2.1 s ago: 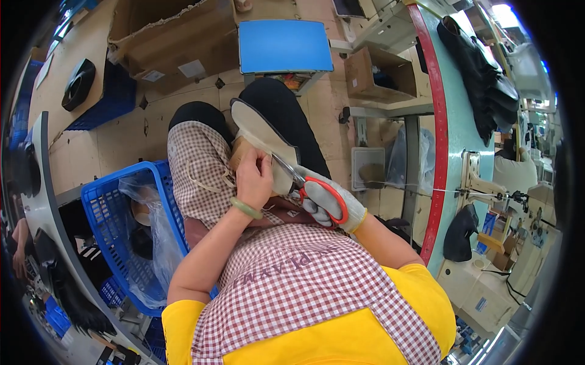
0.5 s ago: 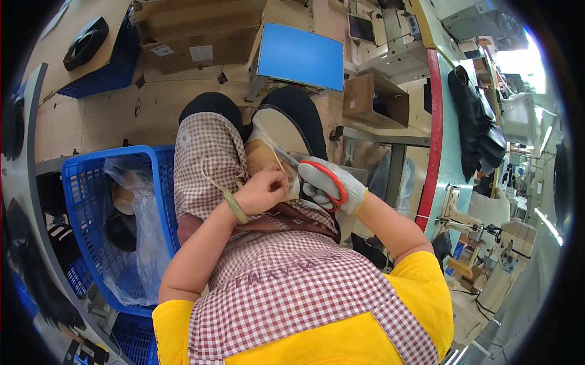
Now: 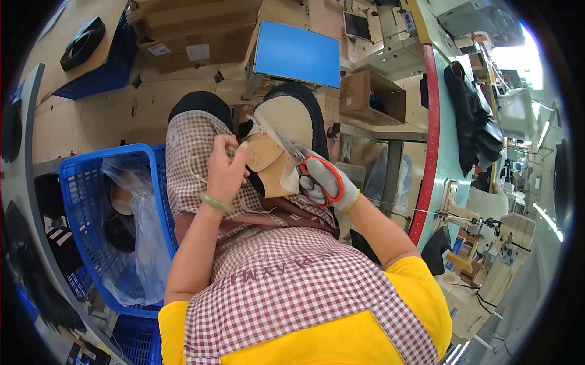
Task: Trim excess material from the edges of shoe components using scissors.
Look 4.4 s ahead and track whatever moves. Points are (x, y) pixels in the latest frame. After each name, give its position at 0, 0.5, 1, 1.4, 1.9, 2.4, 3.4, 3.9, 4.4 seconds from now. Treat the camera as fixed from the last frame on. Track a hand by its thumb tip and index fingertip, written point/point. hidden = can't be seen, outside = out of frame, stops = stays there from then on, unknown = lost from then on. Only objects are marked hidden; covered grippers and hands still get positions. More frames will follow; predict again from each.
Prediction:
red-handled scissors: (303, 162) (326, 181) (315, 153) (320, 157) (301, 165) (305, 155) (308, 140) (299, 130) (286, 130)
black shoe upper with cream and tan lining: (279, 144) (299, 145) (280, 135) (284, 136) (289, 132) (292, 130) (289, 131) (284, 127) (278, 126)
left hand: (253, 149)/(248, 149) (284, 142)/(288, 135) (272, 132)/(269, 120) (274, 125)/(271, 125) (270, 121)/(273, 126) (273, 122)/(274, 126) (271, 129)/(273, 133) (277, 139)/(275, 142) (240, 111)/(244, 113)
right hand: (310, 160)/(297, 149) (350, 186)/(315, 166) (315, 158)/(311, 163) (324, 160)/(311, 154) (309, 163)/(297, 150) (305, 160)/(299, 143) (313, 134)/(300, 137) (299, 117)/(290, 130) (291, 115)/(281, 130)

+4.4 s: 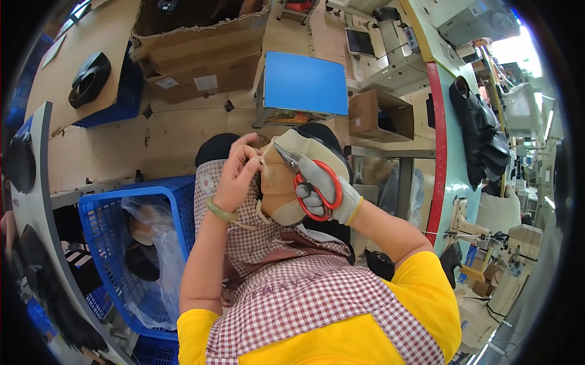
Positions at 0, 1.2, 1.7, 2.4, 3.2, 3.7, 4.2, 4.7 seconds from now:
red-handled scissors: (301, 173) (290, 172) (288, 203) (291, 224) (284, 234) (288, 218) (328, 215) (357, 159)
black shoe upper with cream and tan lining: (292, 172) (287, 154) (279, 165) (269, 180) (281, 185) (287, 175) (301, 175) (313, 157)
left hand: (256, 158)/(259, 160) (240, 145)/(243, 152) (239, 187)/(245, 192) (237, 218)/(243, 222) (272, 246)/(277, 247) (179, 227)/(170, 212) (292, 190)/(286, 169) (303, 150)/(307, 134)
right hand: (305, 160)/(295, 172) (298, 167)/(277, 157) (304, 202)/(273, 187) (303, 232)/(275, 209) (287, 243)/(272, 217) (290, 232)/(281, 202) (332, 226)/(318, 197) (352, 152)/(344, 162)

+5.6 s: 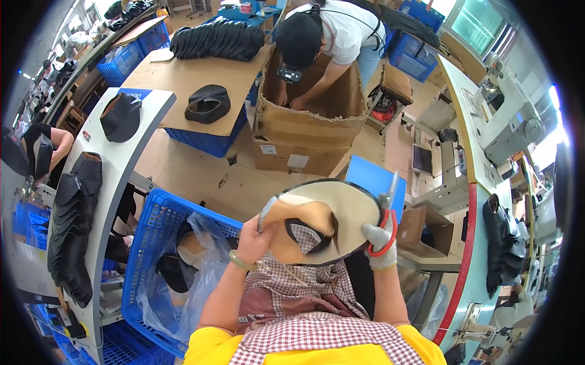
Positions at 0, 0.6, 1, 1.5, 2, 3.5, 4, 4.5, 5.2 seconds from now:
red-handled scissors: (386, 219) (379, 202) (379, 204) (385, 199) (393, 204) (387, 224) (391, 220) (400, 238) (363, 299)
black shoe upper with cream and tan lining: (318, 222) (269, 150) (207, 103) (212, 104) stops
black shoe upper with cream and tan lining: hidden hidden hidden (197, 246) (193, 242) (335, 237) (361, 249) (344, 249) (356, 250)
left hand: (277, 228)/(281, 216) (240, 166)/(245, 161) (205, 124)/(205, 121) (168, 238)/(169, 242) (194, 237)/(192, 234) (286, 210)/(305, 213) (328, 274)/(328, 266) (336, 265)/(329, 267) (330, 270)/(333, 267)
right hand: (366, 225)/(375, 197) (369, 203)/(375, 192) (377, 203)/(378, 194) (387, 196)/(381, 188) (396, 196)/(389, 191) (372, 223)/(385, 207) (385, 223)/(397, 212) (393, 240)/(398, 223) (376, 300)/(352, 286)

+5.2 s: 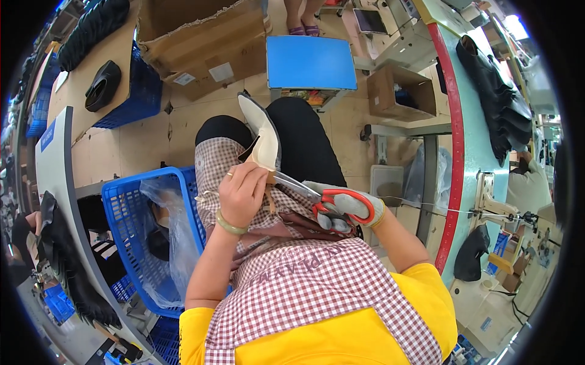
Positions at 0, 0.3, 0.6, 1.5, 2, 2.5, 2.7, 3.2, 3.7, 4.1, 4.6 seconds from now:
red-handled scissors: (322, 198) (324, 194) (322, 192) (304, 198) (316, 200) (318, 199) (313, 195) (317, 188) (315, 201) (319, 196) (323, 184)
black shoe upper with cream and tan lining: (261, 141) (264, 138) (266, 136) (269, 137) (281, 140) (287, 142) (284, 142) (283, 148) (269, 165) (279, 155) (279, 161)
left hand: (263, 175)/(262, 171) (268, 176)/(268, 169) (265, 174)/(267, 169) (257, 176)/(255, 176) (278, 179)/(282, 176) (294, 182)/(298, 181) (295, 184)/(299, 184) (295, 211)/(294, 212) (265, 196)/(264, 196) (283, 173)/(279, 171) (294, 180)/(292, 179)
right hand: (335, 196)/(307, 183) (338, 189)/(309, 180) (335, 187)/(306, 182) (316, 192)/(296, 187) (328, 192)/(307, 190) (331, 193)/(311, 189) (327, 187)/(309, 186) (328, 182)/(315, 188) (321, 202)/(316, 185) (327, 195)/(318, 182) (329, 184)/(323, 174)

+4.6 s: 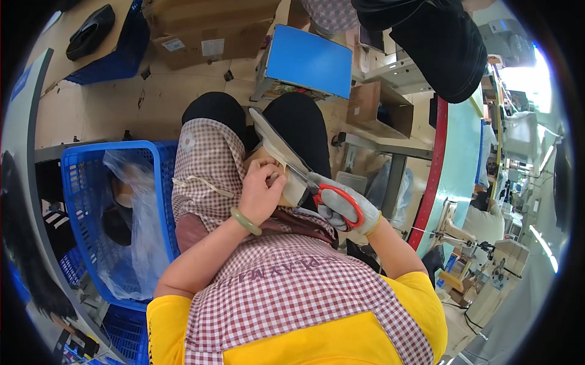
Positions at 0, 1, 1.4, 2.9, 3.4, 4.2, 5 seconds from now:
red-handled scissors: (316, 189) (317, 181) (309, 170) (334, 170) (323, 186) (312, 180) (322, 170)
black shoe upper with cream and tan lining: (278, 157) (279, 148) (281, 146) (309, 147) (301, 149) stops
left hand: (284, 178)/(281, 177) (291, 184)/(289, 181) (295, 195)/(294, 192) (301, 146)/(302, 138) (288, 143)/(286, 142) (279, 135)/(281, 133) (286, 139)/(286, 141)
right hand: (326, 190)/(313, 178) (324, 180)/(315, 169) (306, 160)/(298, 160) (349, 170)/(330, 181) (335, 188)/(318, 185) (323, 178)/(308, 185) (340, 162)/(316, 172)

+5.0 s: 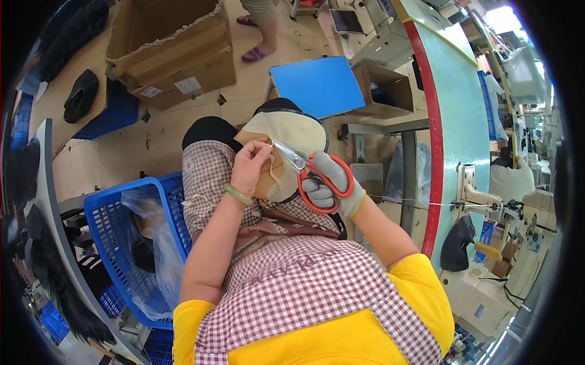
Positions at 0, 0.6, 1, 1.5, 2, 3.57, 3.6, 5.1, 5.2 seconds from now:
red-handled scissors: (304, 167) (300, 170) (300, 163) (306, 160) (300, 152) (276, 160) (275, 159) (270, 165) (278, 171)
black shoe upper with cream and tan lining: (283, 149) (284, 150) (284, 150) (279, 158) (268, 158) (269, 166) (268, 165) (246, 139) (254, 144)
left hand: (267, 147)/(269, 148) (270, 151)/(270, 153) (271, 157)/(270, 159) (263, 168)/(262, 170) (253, 182)/(254, 182) (230, 153)/(230, 159) (228, 152)/(230, 158) (245, 173)/(244, 176) (258, 180)/(256, 183)
right hand: (319, 155)/(301, 170) (306, 164)/(296, 173) (303, 162)/(294, 159) (308, 157)/(299, 157) (305, 149)/(306, 160) (273, 167)/(266, 152) (273, 166)/(265, 151) (283, 159)/(257, 154) (292, 170)/(266, 163)

